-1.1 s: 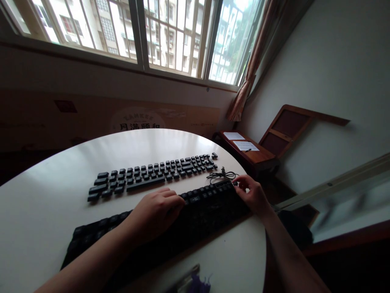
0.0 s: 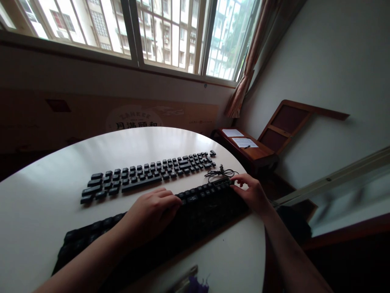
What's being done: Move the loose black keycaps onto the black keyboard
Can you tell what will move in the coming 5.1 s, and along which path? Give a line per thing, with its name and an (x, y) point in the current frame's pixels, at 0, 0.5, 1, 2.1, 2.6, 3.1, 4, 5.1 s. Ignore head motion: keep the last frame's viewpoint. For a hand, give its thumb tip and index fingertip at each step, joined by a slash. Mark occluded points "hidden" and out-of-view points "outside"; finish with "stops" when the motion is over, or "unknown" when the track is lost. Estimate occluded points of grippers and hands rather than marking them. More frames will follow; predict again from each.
right hand: (232, 185)/(231, 180) (234, 183)/(232, 178) (231, 185)/(230, 180) (235, 184)/(233, 180) (233, 186)/(231, 182) (233, 186)/(232, 182) (233, 182)/(233, 188) (236, 183)/(230, 184)

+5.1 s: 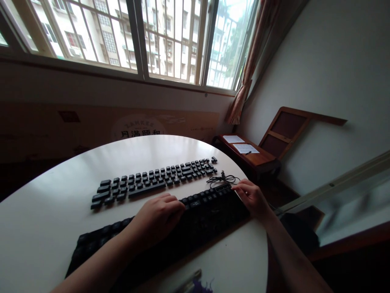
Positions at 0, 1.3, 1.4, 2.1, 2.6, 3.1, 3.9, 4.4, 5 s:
left hand: (181, 210)/(185, 215) (178, 212)/(181, 219) stops
right hand: (237, 188)/(232, 190) (213, 163)/(211, 161) (213, 163)/(211, 161) (206, 165)/(202, 161) (204, 169)/(202, 164) (216, 156)/(217, 155) (212, 153)/(212, 151) (212, 161)/(210, 159) (212, 162)/(208, 159)

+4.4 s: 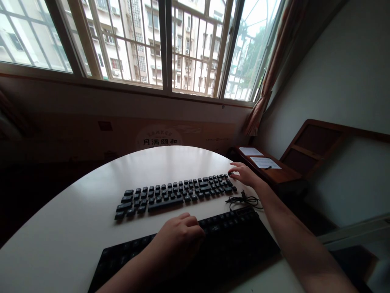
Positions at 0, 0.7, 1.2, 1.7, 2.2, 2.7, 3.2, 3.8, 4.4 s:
left hand: (198, 237)/(201, 245) (198, 237)/(201, 245) (200, 234)/(202, 244) (203, 233)/(206, 240) (189, 227)/(182, 231) (183, 229)/(174, 225) (188, 229)/(177, 227) (188, 228)/(177, 228) (188, 229)/(175, 231)
right hand: (232, 176)/(229, 173) (231, 176)/(227, 172) (241, 164)/(239, 164) (240, 167)/(240, 164) (241, 165)/(241, 164) (242, 165)/(240, 166) (267, 190)/(256, 185) (252, 237)/(246, 214) (257, 235)/(251, 210)

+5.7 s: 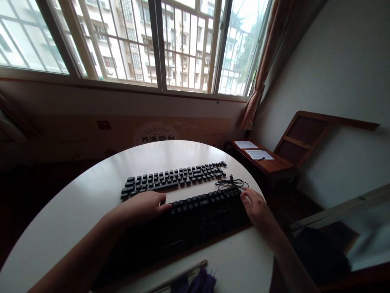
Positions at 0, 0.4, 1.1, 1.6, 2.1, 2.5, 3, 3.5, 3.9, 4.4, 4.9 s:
small black keycap: hidden hidden (130, 184) (130, 184) (126, 184) (123, 185) (104, 177) (97, 239) (107, 251) (112, 245) (109, 244)
left hand: (172, 207)/(162, 211) (139, 181)/(138, 185) (121, 173)/(117, 182) (127, 176)/(126, 175) (128, 180)/(130, 178) (125, 183)/(125, 181) (108, 178)/(107, 174) (94, 244)/(97, 234) (104, 258)/(111, 251) (104, 254)/(114, 247) (82, 254)/(98, 240)
right hand: (242, 196)/(240, 197) (240, 200)/(241, 199) (188, 185)/(184, 188) (188, 195)/(183, 197) (189, 195)/(184, 197) (190, 195)/(184, 195) (195, 189)/(190, 190) (196, 189)/(190, 188) (193, 193)/(187, 193) (194, 191)/(188, 192) (188, 199)/(181, 202)

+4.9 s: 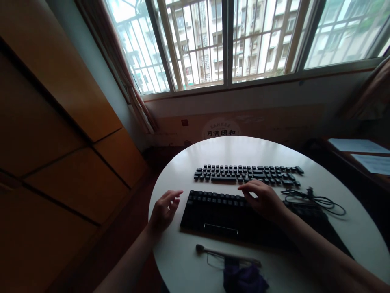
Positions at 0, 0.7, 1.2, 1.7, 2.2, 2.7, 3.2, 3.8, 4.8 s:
small black keycap: (205, 166) (205, 166) (205, 166) (205, 166) (205, 167) (202, 166) (208, 167) (238, 191) (194, 199)
left hand: (179, 200)/(185, 195) (188, 196)/(186, 200) (186, 175)/(187, 175) (203, 165)/(205, 161) (205, 166)/(207, 167) (203, 165)/(203, 166) (212, 170)/(214, 163) (234, 192)/(238, 194) (210, 189)/(206, 193)
right hand: (245, 192)/(239, 192) (240, 208)/(229, 198) (241, 208)/(228, 198) (240, 207)/(228, 198) (240, 207)/(228, 197) (240, 207)/(227, 197) (239, 202)/(227, 190) (236, 194)/(232, 189) (195, 207)/(193, 204)

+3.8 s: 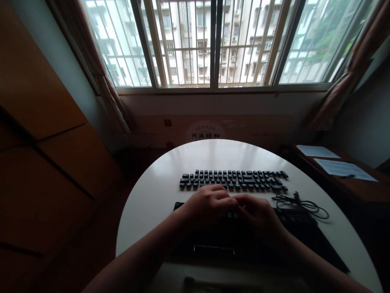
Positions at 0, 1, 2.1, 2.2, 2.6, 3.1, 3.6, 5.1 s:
small black keycap: (235, 203) (183, 217) (183, 222) (184, 222) (184, 223) (184, 222) stops
left hand: (231, 205)/(235, 207) (200, 200)/(195, 205) (197, 202)/(186, 200) (197, 202)/(186, 200) (197, 202)/(186, 201) (197, 202)/(185, 199) (193, 210)/(190, 208) (190, 206)/(192, 207)
right hand: (233, 207)/(228, 201) (183, 227)/(180, 223) (182, 224)/(183, 227) (182, 223)/(184, 227) (182, 228)/(184, 228) (193, 223)/(185, 224) (192, 226)/(183, 225) (195, 169)/(195, 169)

